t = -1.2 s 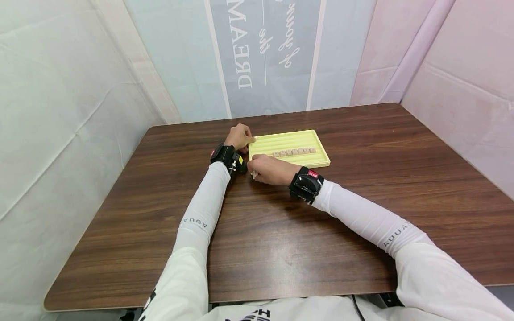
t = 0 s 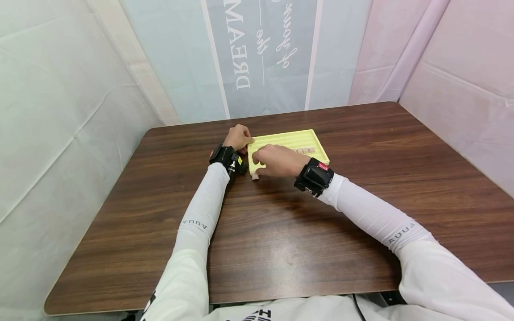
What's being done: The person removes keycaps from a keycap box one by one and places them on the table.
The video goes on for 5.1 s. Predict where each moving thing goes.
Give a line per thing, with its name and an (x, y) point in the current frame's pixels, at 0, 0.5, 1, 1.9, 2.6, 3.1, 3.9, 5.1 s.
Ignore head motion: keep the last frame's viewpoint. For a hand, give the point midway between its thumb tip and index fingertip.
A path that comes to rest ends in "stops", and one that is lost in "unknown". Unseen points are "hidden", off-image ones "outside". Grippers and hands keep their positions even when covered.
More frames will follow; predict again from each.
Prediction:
right hand: (261, 171) (267, 165) (274, 164) (294, 150) (307, 144) (310, 144) (314, 146) (315, 151)

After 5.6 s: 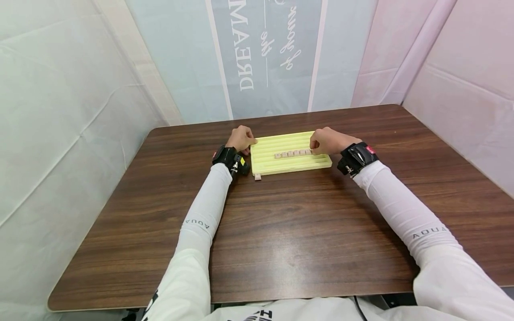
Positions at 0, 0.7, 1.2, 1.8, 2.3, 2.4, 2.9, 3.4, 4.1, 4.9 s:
small pink keycap: (314, 152) (315, 152) (315, 152) (314, 145) (309, 145) (307, 145) (298, 149) (286, 155) (272, 163) (264, 173)
right hand: (318, 152) (318, 153) (319, 152) (319, 146) (315, 147) (311, 148) (306, 150) (292, 158) (277, 164) (272, 174)

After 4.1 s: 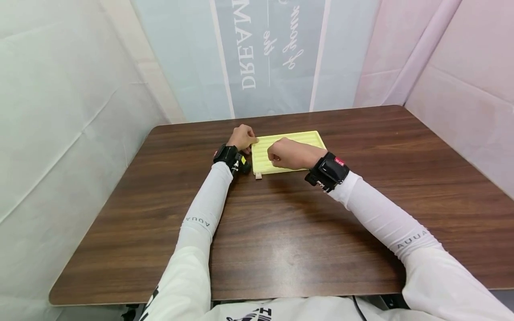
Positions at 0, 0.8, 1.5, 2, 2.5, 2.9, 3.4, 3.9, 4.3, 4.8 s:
small pink keycap: (272, 161) (264, 172) stops
right hand: (278, 162) (272, 172) (269, 175) (268, 175) (268, 176) (266, 174) (265, 174) (265, 175) (268, 171) (276, 164)

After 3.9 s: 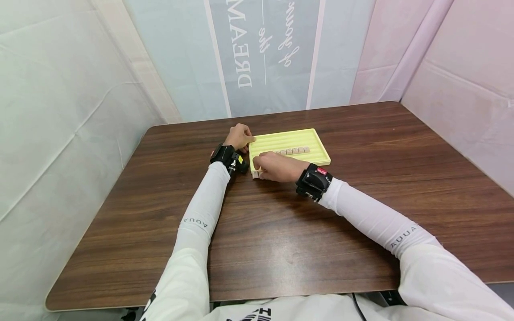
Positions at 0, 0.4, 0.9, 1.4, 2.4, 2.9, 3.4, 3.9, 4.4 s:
right hand: (262, 174) (266, 170) (273, 163) (283, 155) (304, 142) (308, 143) (308, 145) (309, 150) (309, 151)

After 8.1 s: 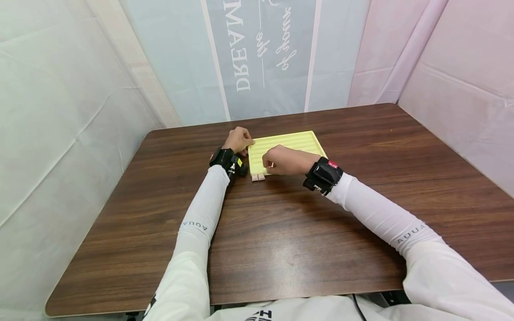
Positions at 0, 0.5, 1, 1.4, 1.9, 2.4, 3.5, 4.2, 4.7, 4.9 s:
right hand: (271, 171) (269, 174) (270, 177) (269, 178) (270, 177) (269, 177) (269, 173) (270, 168) (276, 160) (279, 158)

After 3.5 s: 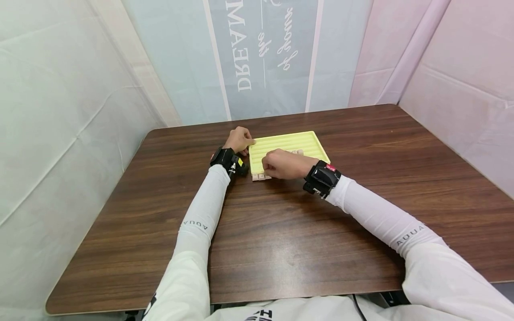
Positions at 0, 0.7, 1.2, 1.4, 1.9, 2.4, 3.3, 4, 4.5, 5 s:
right hand: (270, 173) (271, 168) (277, 160) (280, 158) (285, 155) (290, 151) (298, 149) (302, 150) stops

